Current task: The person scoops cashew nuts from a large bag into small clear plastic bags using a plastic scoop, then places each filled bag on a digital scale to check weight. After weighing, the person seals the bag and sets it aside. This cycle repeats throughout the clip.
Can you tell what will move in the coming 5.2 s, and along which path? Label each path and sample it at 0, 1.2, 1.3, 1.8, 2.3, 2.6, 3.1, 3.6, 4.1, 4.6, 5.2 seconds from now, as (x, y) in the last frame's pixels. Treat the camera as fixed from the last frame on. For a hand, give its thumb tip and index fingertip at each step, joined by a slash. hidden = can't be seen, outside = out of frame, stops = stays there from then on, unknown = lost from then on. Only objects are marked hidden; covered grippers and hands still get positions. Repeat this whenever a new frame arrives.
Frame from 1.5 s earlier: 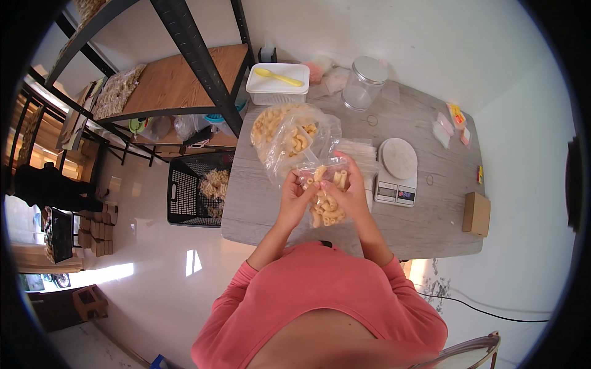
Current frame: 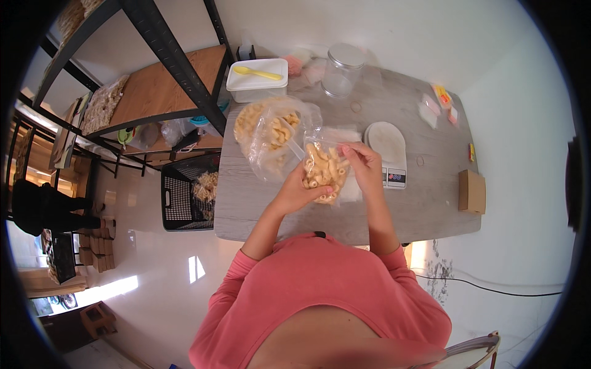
small clear zip bag of snacks: (325, 172) (393, 144) (393, 144) (393, 144) (402, 138) (370, 184) (313, 184) (312, 181) stops
left hand: (332, 189)/(324, 158) (289, 203)/(295, 179) (290, 204)/(296, 181) (298, 209)/(303, 187) (310, 212)/(316, 189) (322, 183)/(322, 161) (291, 168)/(291, 163) (287, 164)/(286, 162) (286, 163)/(285, 163) (291, 164)/(291, 163) (294, 165)/(294, 164)
right hand: (343, 149)/(338, 144) (419, 162)/(417, 163) (421, 166)/(420, 167) (418, 171)/(418, 172) (415, 154)/(423, 149) (395, 159)/(405, 141) (338, 169)/(350, 145) (338, 166)/(353, 143) (334, 163)/(349, 153) (327, 165)/(343, 143) (328, 165)/(345, 148)

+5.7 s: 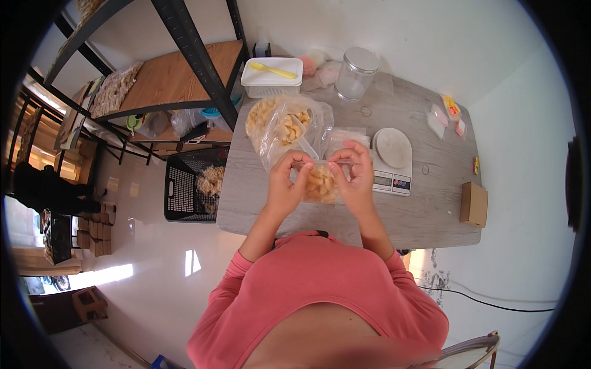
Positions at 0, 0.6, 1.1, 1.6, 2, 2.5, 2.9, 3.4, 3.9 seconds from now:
small clear zip bag of snacks: (320, 183) (316, 177) (314, 177) (313, 177) (309, 173) (304, 186) (222, 220) (201, 183) hidden
left hand: (310, 164)/(308, 162) (312, 166)/(304, 148) (313, 170)/(300, 143) (308, 168)/(291, 137) (291, 162)/(268, 136) (297, 198)/(284, 163) (223, 223)/(224, 215) (177, 188)/(181, 188) (216, 184)/(219, 180)
right hand: (330, 165)/(343, 144) (327, 165)/(339, 151) (321, 170)/(331, 147) (320, 167)/(333, 150) (327, 163)/(339, 148) (332, 172)/(336, 160) (348, 162)/(344, 159) (361, 174)/(358, 165) (375, 178)/(376, 164)

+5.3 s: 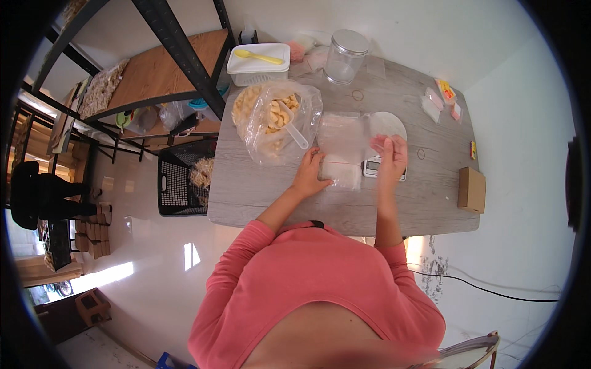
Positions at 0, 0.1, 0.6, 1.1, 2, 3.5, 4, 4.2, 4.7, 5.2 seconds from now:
small clear zip bag: (345, 135) (344, 148) (321, 168) (308, 165) (274, 169) (267, 188) (274, 186) (279, 183) (295, 186) (256, 198)
translucent plastic scoop: (290, 127) (290, 127) (290, 127) (290, 127) (290, 127) (285, 127) (299, 124) (314, 150) (309, 178) (305, 117)
left hand: (330, 182)/(323, 155) (329, 177)/(322, 152) (318, 166)/(305, 137) (302, 175)/(298, 141) (241, 174)/(238, 175) (282, 196)/(267, 171) (290, 196)/(272, 165) (294, 194)/(276, 162) (307, 196)/(293, 162) (265, 190)/(252, 171)
right hand: (382, 141)/(384, 134) (378, 140)/(383, 128) (335, 163)/(346, 142) (326, 163)/(322, 161) (310, 182)/(308, 158) (289, 150)/(295, 138) (326, 145)/(321, 139) (357, 150)/(348, 147) (340, 168)/(341, 159) (331, 135)/(334, 129)

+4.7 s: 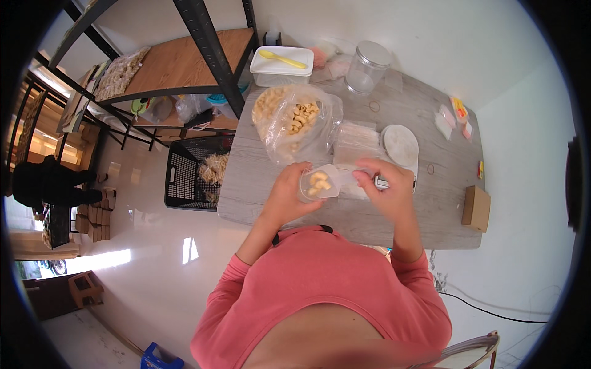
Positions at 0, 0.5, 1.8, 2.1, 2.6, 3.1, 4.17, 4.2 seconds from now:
small clear zip bag: (309, 188) (269, 197) (275, 162) (282, 160) (279, 161) (268, 161) (292, 182) (293, 183)
translucent plastic scoop: (327, 181) (325, 122) (305, 124) (303, 128) (303, 127) (303, 128) (322, 137) (324, 139)
left hand: (321, 199)/(310, 165) (279, 190)/(267, 170) (279, 154)/(271, 136) (290, 159)/(274, 134) (289, 162)/(278, 137) (286, 172)/(275, 146) (305, 187)/(293, 158) (306, 187)/(293, 158)
right hand: (357, 174)/(359, 165) (349, 142)/(352, 137) (313, 143)/(311, 139) (313, 140)/(311, 137) (314, 139)/(311, 135) (319, 142)/(317, 137) (358, 152)/(354, 147) (360, 153)/(356, 148)

